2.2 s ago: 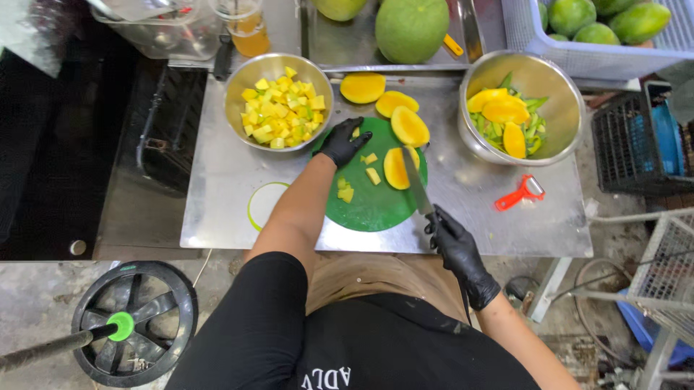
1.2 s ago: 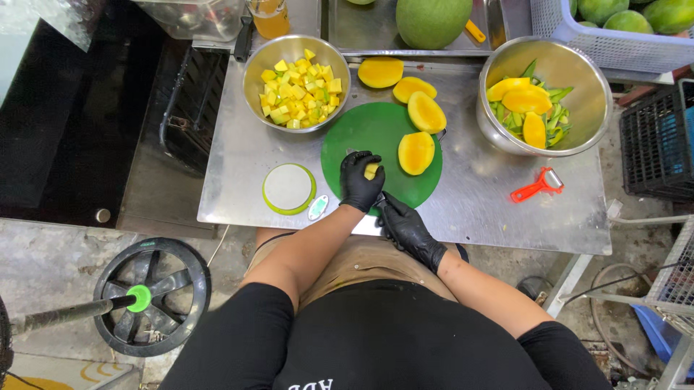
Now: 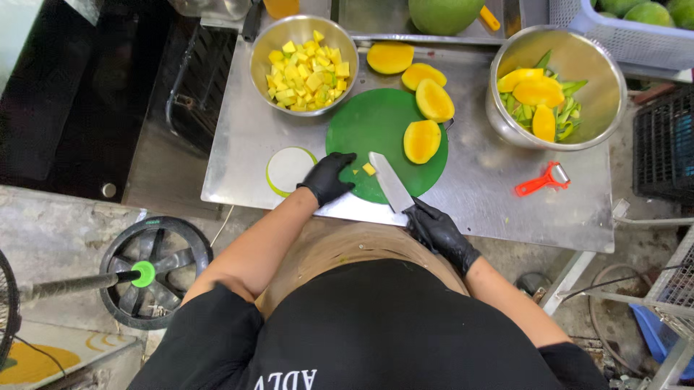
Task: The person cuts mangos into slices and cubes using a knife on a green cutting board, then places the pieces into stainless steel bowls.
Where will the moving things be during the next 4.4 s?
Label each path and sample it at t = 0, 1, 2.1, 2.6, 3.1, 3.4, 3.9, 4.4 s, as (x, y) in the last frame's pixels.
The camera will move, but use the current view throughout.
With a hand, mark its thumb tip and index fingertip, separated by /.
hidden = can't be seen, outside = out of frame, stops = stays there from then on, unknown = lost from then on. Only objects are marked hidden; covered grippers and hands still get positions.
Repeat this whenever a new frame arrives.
kitchen knife: (395, 190) (387, 105) (414, 177) (411, 177) (397, 162) (401, 170) (390, 167) (393, 171)
peeled mango half: (422, 142) (422, 142) (371, 154) (387, 163) (384, 167) (384, 166) stops
left hand: (351, 185)/(353, 157) (371, 173)/(367, 146) (363, 152)/(355, 133) (385, 183)/(385, 158) (385, 186)/(383, 162) (385, 184)/(382, 160) (384, 186)/(380, 161) (382, 182)/(376, 162)
right hand: (416, 210)/(408, 202) (399, 150)/(396, 123) (433, 209)/(435, 175) (429, 209)/(423, 176) (414, 204)/(409, 170) (419, 204)/(414, 168) (405, 207)/(400, 171) (410, 210)/(406, 172)

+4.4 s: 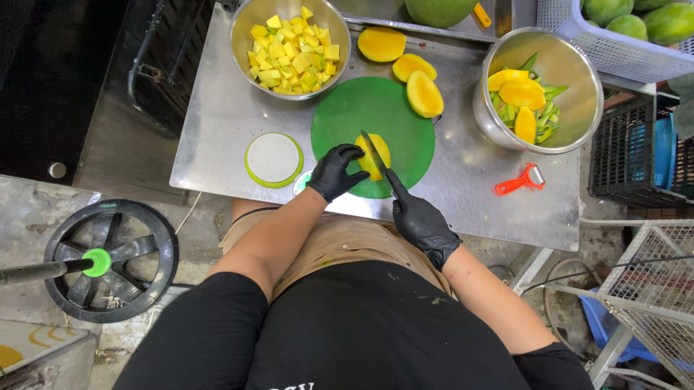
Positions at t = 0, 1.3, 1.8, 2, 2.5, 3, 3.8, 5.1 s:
kitchen knife: (380, 165) (375, 166) (373, 176) (400, 202) (443, 194) (444, 198) (421, 167) (393, 160)
left hand: (366, 175)/(361, 153) (361, 168)/(356, 157) (360, 168)/(355, 159) (358, 167)/(351, 150) (393, 158)/(394, 147) (363, 177)/(383, 166) (379, 177)/(372, 129) (381, 172)/(371, 135)
right hand: (395, 206)/(393, 167) (390, 204)/(385, 165) (391, 222)/(386, 183) (433, 241)/(422, 207) (447, 238)/(456, 200) (451, 239)/(456, 203) (423, 196)/(431, 163) (404, 202)/(407, 168)

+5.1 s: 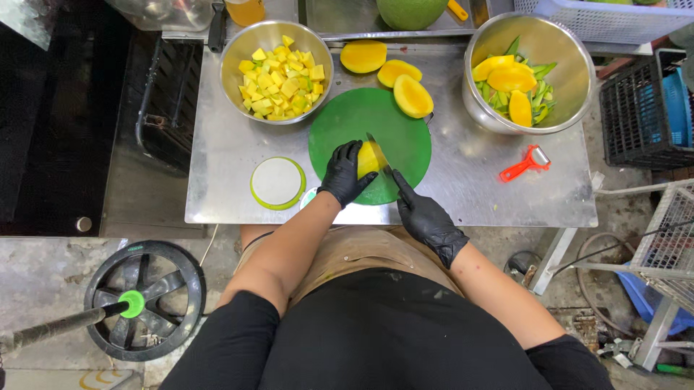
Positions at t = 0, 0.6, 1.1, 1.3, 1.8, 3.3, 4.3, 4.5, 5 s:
kitchen knife: (383, 163) (372, 146) (378, 157) (375, 157) (374, 145) (359, 154) (355, 158) (349, 152) (357, 164)
left hand: (375, 176)/(360, 142) (372, 176)/(359, 144) (370, 176)/(357, 143) (369, 176)/(356, 143) (367, 176)/(353, 144) (358, 174)/(351, 154) (352, 174)/(347, 161) stops
right hand: (399, 203)/(398, 169) (393, 182)/(389, 156) (397, 194)/(392, 160) (396, 193)/(390, 162) (393, 180)/(390, 151) (378, 189)/(371, 158) (375, 190)/(368, 161) (368, 189)/(360, 158) (374, 193)/(363, 164)

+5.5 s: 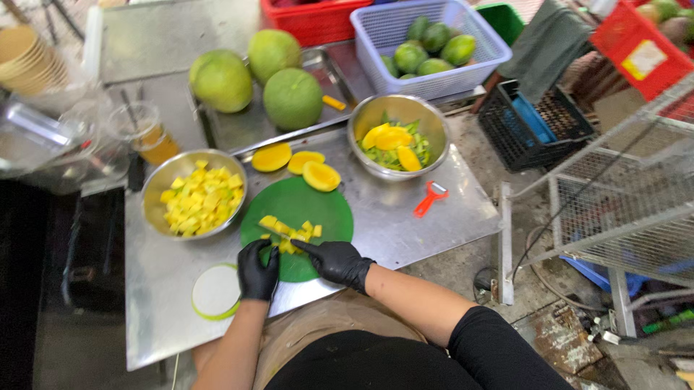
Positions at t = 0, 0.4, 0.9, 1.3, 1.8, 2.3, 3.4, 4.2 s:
kitchen knife: (284, 237) (322, 237) (308, 231) (341, 232) (315, 247) (296, 247) (334, 233) (294, 268)
peeled mango half: (288, 235) (302, 234) (283, 243) (297, 249) (298, 240) (276, 227) (292, 254) (280, 242)
left hand: (276, 249)/(269, 242) (326, 274)/(322, 231) (337, 297)/(333, 246) (323, 270)/(298, 228) (320, 247)/(285, 213) (292, 228)/(283, 215) (293, 211)/(282, 201) (286, 245)/(272, 230)
right hand: (315, 259)/(296, 240) (336, 250)/(331, 237) (335, 250)/(329, 238) (366, 256)/(359, 244) (332, 266)/(331, 249) (309, 258)/(306, 245) (358, 254)/(354, 241) (304, 277)/(299, 269)

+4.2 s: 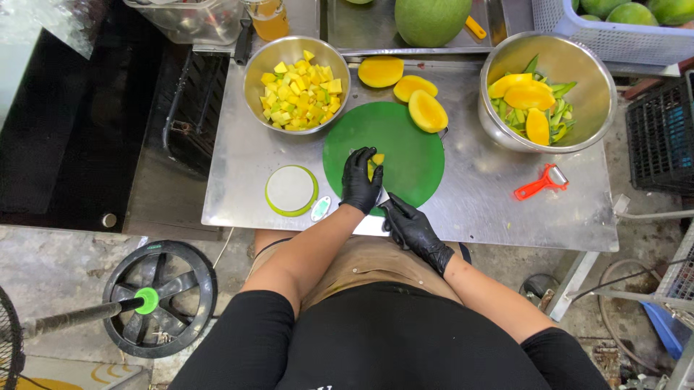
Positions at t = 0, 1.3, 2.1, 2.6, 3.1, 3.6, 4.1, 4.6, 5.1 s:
kitchen knife: (382, 196) (380, 196) (503, 177) (493, 175) (416, 186) (392, 171) (385, 149) (393, 170) (403, 191)
peeled mango half: (427, 112) (427, 112) (449, 131) (447, 142) (376, 172) stops
left hand: (380, 171)/(373, 150) (367, 165)/(377, 152) (444, 133)/(467, 124) (436, 146)/(439, 143) (375, 174)/(362, 195) (380, 188)/(376, 166) stops
right hand: (390, 209)/(385, 199) (388, 208)/(384, 195) (509, 217)/(510, 200) (500, 216)/(501, 199) (432, 223)/(436, 191) (410, 206)/(404, 173) (405, 190)/(400, 157) (414, 210)/(409, 176) (418, 224)/(414, 189)

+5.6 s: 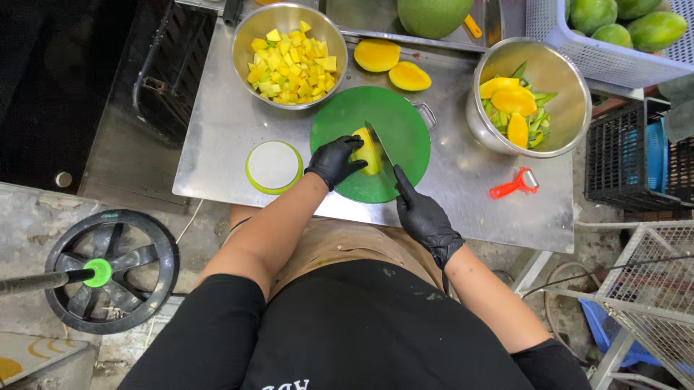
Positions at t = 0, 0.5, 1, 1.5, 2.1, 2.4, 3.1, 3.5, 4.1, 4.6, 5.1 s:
kitchen knife: (385, 155) (367, 149) (386, 181) (375, 158) (363, 146) (374, 161) (360, 152) (417, 188) (451, 205) (408, 165) (391, 159)
left hand: (363, 164)/(361, 143) (362, 165)/(359, 144) (362, 164)/(359, 141) (360, 165)/(356, 143) (359, 166)/(354, 145) (360, 165)/(355, 144) (361, 168)/(351, 152) (369, 155)/(345, 128) (374, 158)/(386, 130) (361, 173)/(338, 127) (364, 175)/(358, 137)
right hand: (397, 201)/(399, 166) (380, 191)/(377, 157) (404, 225)/(399, 189) (392, 201)/(391, 164) (377, 193)/(373, 158) (390, 207)/(385, 170) (376, 198)/(372, 160) (431, 237)/(431, 199) (452, 248)/(462, 214) (412, 202)/(417, 174) (398, 197)/(403, 168)

